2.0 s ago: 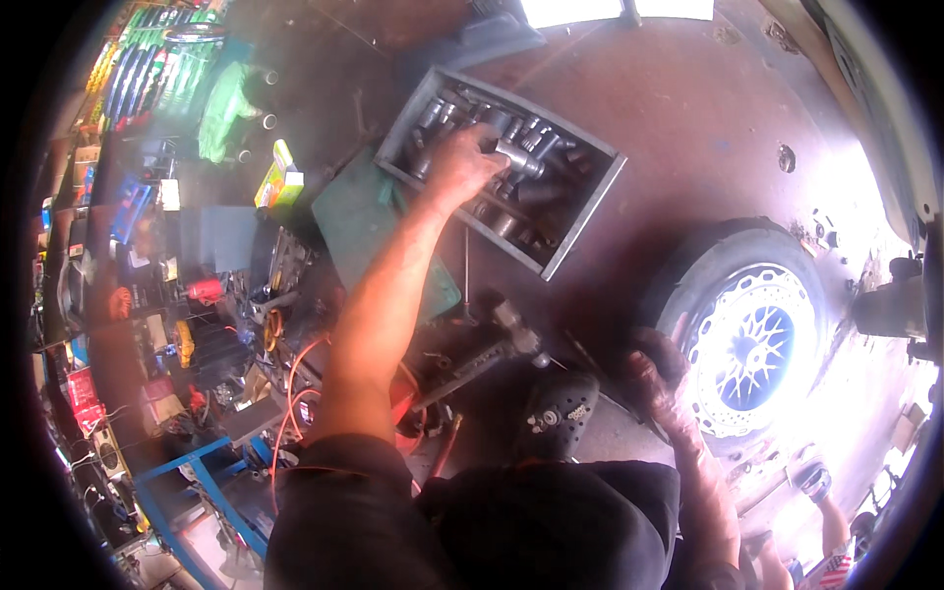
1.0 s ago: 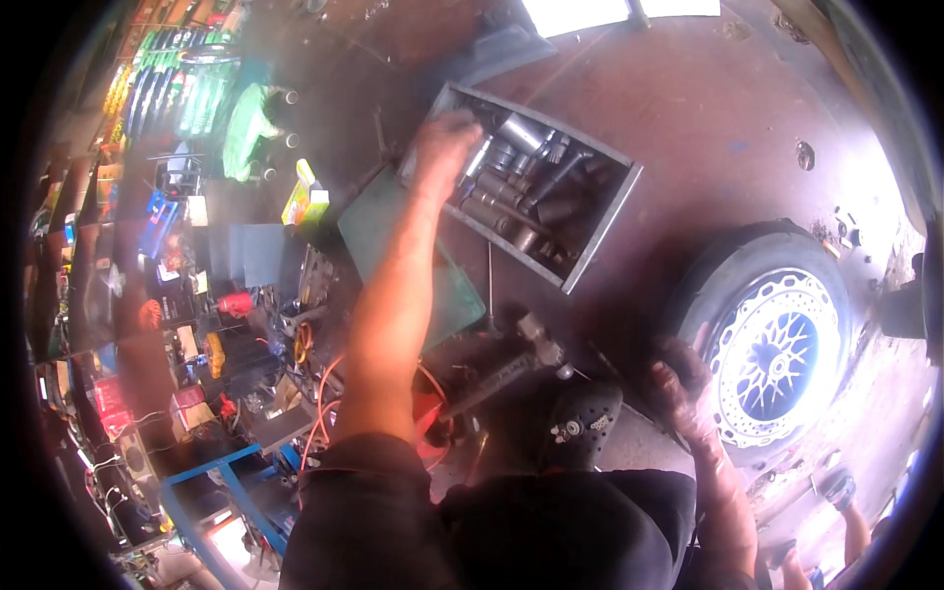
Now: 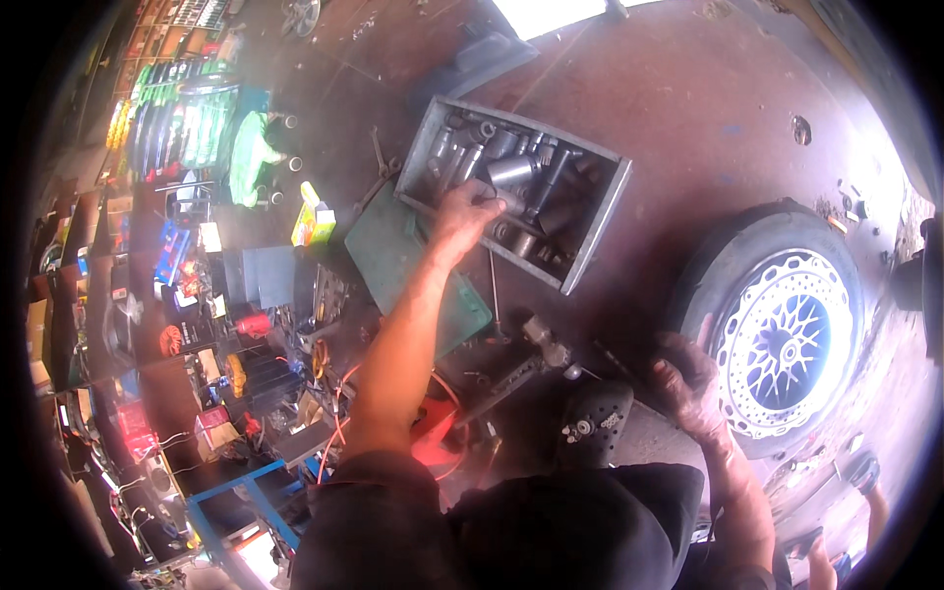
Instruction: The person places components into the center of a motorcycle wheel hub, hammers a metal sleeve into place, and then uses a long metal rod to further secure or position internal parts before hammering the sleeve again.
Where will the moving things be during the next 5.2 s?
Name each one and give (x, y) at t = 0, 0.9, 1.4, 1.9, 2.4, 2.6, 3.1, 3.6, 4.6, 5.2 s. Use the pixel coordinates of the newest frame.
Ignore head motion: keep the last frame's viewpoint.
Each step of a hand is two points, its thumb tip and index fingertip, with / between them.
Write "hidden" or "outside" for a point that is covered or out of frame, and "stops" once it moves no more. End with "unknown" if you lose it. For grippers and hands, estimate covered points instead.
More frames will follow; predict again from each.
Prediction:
deep chrome socket: (465, 165) (465, 165) (465, 165) (465, 165) (465, 173) (472, 177) (505, 184) (548, 201) stops
long gray steel socket: hidden (482, 223) (482, 223) (482, 223) (482, 223) (482, 223) (482, 223) (482, 223) (506, 219) (569, 267)
left hand: (502, 204)/(494, 197) (531, 212)/(525, 197) (441, 171)/(435, 162) (458, 184)/(452, 168) (480, 186)/(462, 174) (477, 189)/(462, 175) (512, 199)/(493, 178) (478, 211)/(466, 200) (510, 212)/(505, 192) (564, 272)/(551, 243)

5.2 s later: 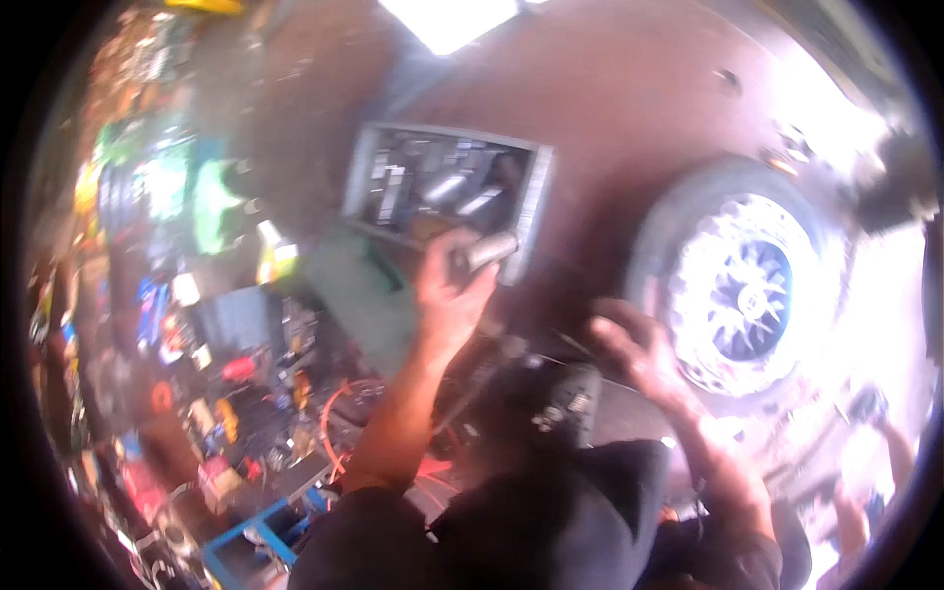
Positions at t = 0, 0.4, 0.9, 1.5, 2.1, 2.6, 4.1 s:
long gray steel socket: (485, 252) (671, 310) (773, 302) (761, 298) (733, 288) (752, 400) (796, 306)
left hand: (496, 262)/(478, 237) (652, 330)/(658, 294) (604, 326)/(605, 303) (598, 333)/(597, 314) (535, 326)/(532, 307) (657, 402)/(685, 376) (540, 409)/(544, 385)
right hand: (601, 329)/(600, 302) (681, 307)/(669, 297) (760, 310)/(778, 287) (749, 307)/(771, 282) (732, 307)/(761, 279) (742, 435)/(745, 404) (801, 303)/(780, 302)

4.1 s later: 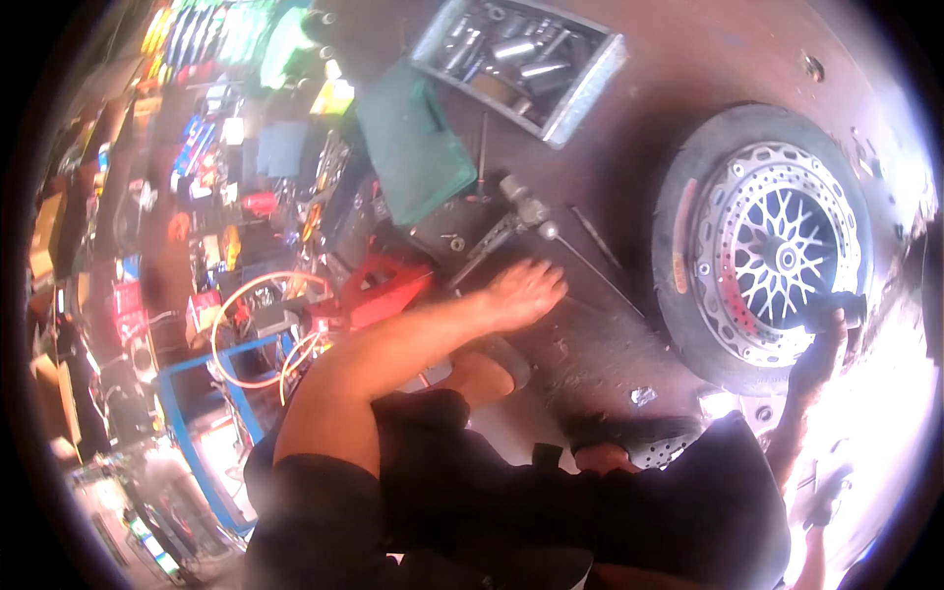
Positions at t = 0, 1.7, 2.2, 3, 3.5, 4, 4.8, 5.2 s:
gray metal socket tray: (518, 62) (518, 62) (518, 62) (518, 62) (542, 69) (554, 101) stops
green plastic tool case: (413, 143) (413, 143) (413, 143) (413, 143) (413, 143) (413, 143) (401, 162) (391, 192)
long gray steel socket: (833, 311) (547, 84) (579, 111) (600, 118) (602, 100) (607, 95) (593, 110) (634, 107)
left hand: (547, 304)/(560, 284) (381, 391)/(350, 361) (311, 419)/(300, 406) (454, 126)/(453, 95) (528, 133)/(521, 115) (492, 237)/(496, 213) (444, 201)/(441, 182) (355, 249)/(362, 217)
right hand: (840, 309)/(819, 301) (526, 94)/(539, 87) (552, 125)/(567, 122) (570, 118)/(594, 120) (584, 98)/(603, 110) (584, 87)/(607, 98) (570, 102)/(598, 105) (604, 106)/(632, 99)

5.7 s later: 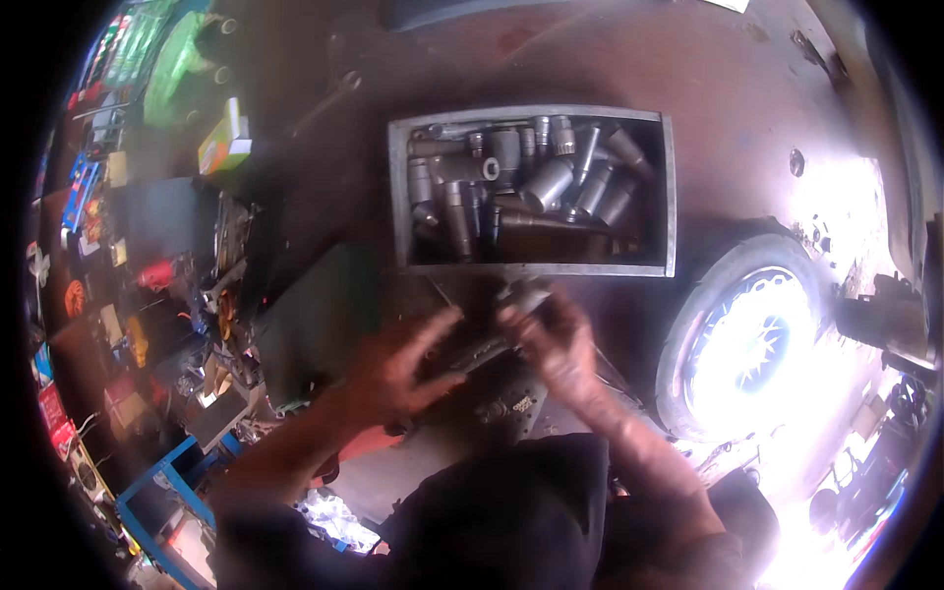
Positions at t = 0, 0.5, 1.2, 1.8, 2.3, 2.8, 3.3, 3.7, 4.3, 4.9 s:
long gray steel socket: (525, 299) (518, 301) (589, 284) hidden hidden hidden hidden hidden hidden hidden
left hand: (454, 370)/(447, 302) (479, 245)/(488, 209) (530, 217)/(536, 182) (467, 208)/(464, 203) (483, 201)/(475, 194) (503, 200)/(492, 197) (514, 207)/(503, 195) (513, 208)/(502, 190) (512, 204)/(503, 198) (509, 195)/(498, 195)
right hand: (518, 315)/(523, 286) (504, 315)/(514, 292) (578, 295)/(589, 269) (516, 202)/(550, 166) (500, 236)/(517, 209) (596, 166)/(616, 154) (587, 169)/(609, 151) (549, 184)/(557, 157) (666, 190)/(684, 170) (712, 191)/(725, 169)

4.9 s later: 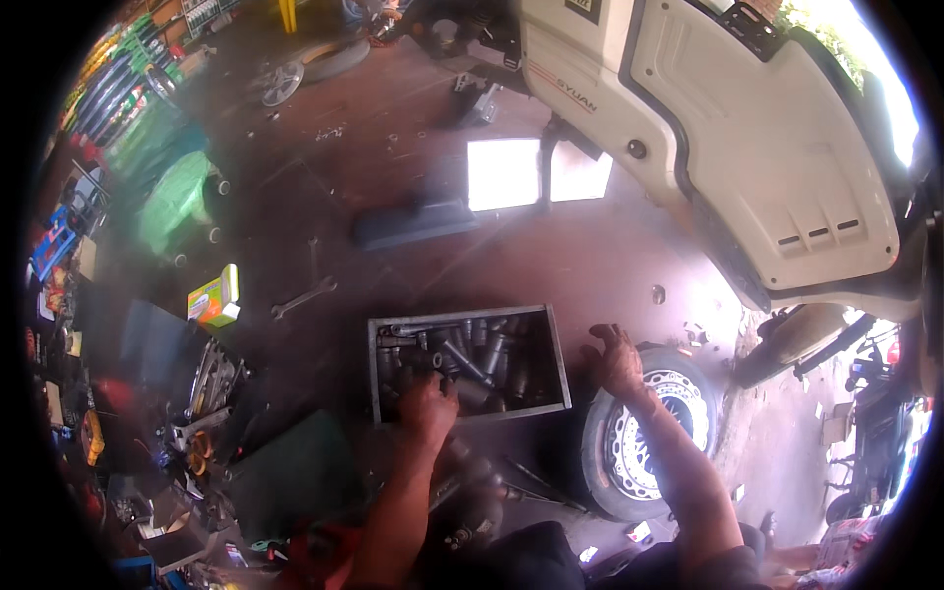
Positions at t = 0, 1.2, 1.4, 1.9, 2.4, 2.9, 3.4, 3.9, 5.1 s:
left hand: (450, 378)/(441, 379) outside/(761, 588) unknown
right hand: (589, 344)/(596, 326) (775, 563)/(776, 538) unknown

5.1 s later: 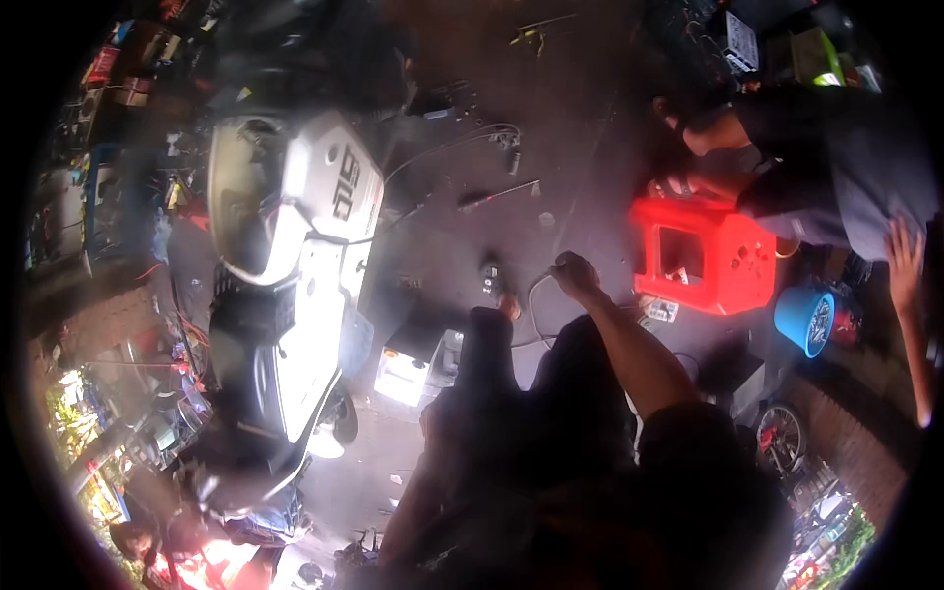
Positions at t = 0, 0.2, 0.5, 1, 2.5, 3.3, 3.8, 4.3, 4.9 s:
short steel socket: (513, 159) (513, 159) (526, 158) (559, 239) (370, 483) (288, 516) (233, 491) (204, 433) (182, 380)
left hand: (468, 402)/(463, 394) (476, 369)/(470, 365) (500, 334)/(495, 333) (551, 340)/(543, 341) (499, 549)/(504, 543) (349, 540)/(353, 538) (260, 470)/(257, 464) (194, 376)/(196, 373) (157, 294)/(159, 290)
right hand: (551, 267)/(559, 263) (529, 225)/(537, 216) (519, 167)/(531, 152) (548, 224)/(549, 228) (375, 483)/(369, 468) (281, 500)/(286, 495) (242, 482)/(246, 474) (223, 423)/(223, 415) (200, 381)/(207, 376)

